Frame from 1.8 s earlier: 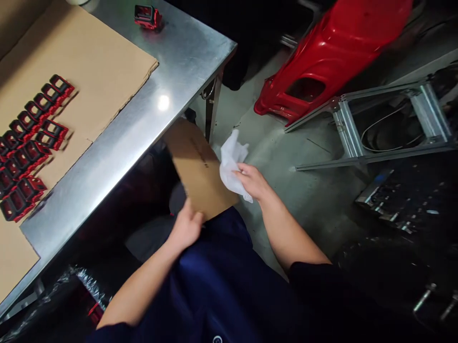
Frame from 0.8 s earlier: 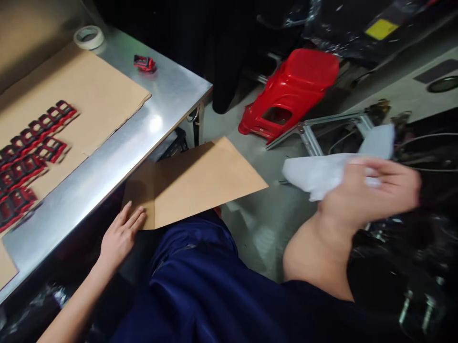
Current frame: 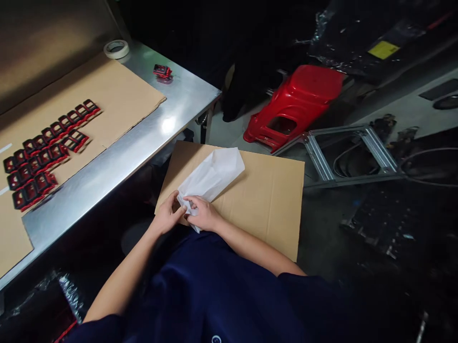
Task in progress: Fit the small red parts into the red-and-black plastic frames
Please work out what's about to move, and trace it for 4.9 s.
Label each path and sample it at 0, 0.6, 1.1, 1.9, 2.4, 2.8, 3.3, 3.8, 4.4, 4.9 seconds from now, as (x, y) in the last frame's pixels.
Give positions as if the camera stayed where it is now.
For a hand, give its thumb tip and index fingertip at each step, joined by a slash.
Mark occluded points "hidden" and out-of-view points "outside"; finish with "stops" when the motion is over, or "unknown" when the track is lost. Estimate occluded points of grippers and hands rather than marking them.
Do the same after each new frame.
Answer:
brown cardboard divider sheet: (240, 198) (240, 198) (234, 190) (219, 188) (227, 168) (232, 167) (231, 192) (232, 191) (232, 191) (227, 187)
white foam wrapping sheet: (210, 181) (229, 181) (242, 181) (246, 168) (248, 189) (252, 179) (240, 187) (226, 181) (227, 187) (220, 196)
left hand: (182, 208)/(180, 193) (186, 190)/(186, 184) (185, 183)/(183, 177) (186, 185)/(190, 171) (221, 187)/(233, 175) (210, 200)/(218, 182) (178, 202)/(193, 198) (222, 228)/(235, 221) (189, 203)/(187, 192) (180, 210)/(175, 198)
right hand: (186, 215)/(182, 199) (253, 208)/(255, 209) (275, 215)/(288, 206) (268, 208)/(273, 189) (212, 218)/(211, 197) (217, 183)/(225, 180) (219, 206)/(216, 206) unknown

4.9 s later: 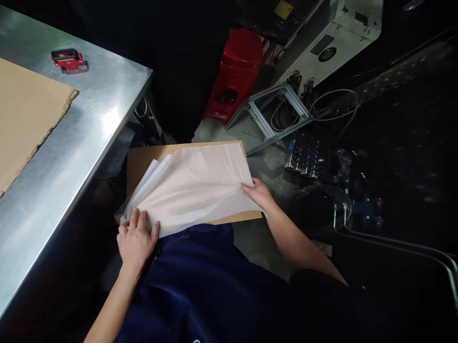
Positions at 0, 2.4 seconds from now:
brown cardboard divider sheet: (193, 186) (267, 258)
white foam wrapping sheet: (192, 189) (170, 207)
left hand: (156, 221)/(146, 210) (102, 282)/(129, 251)
right hand: (239, 183)/(246, 178) (223, 137)/(223, 148)

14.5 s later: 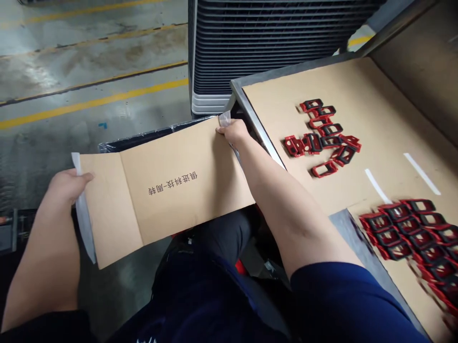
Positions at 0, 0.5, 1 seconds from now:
brown cardboard divider sheet: (168, 191) (170, 171) (174, 175)
white foam wrapping sheet: (84, 214) (107, 197) (108, 149)
left hand: (96, 175)/(91, 175) (110, 160)/(99, 165) (122, 161)/(108, 162)
right hand: (214, 131)/(217, 126) (213, 131)/(218, 113) (215, 138)/(214, 128)

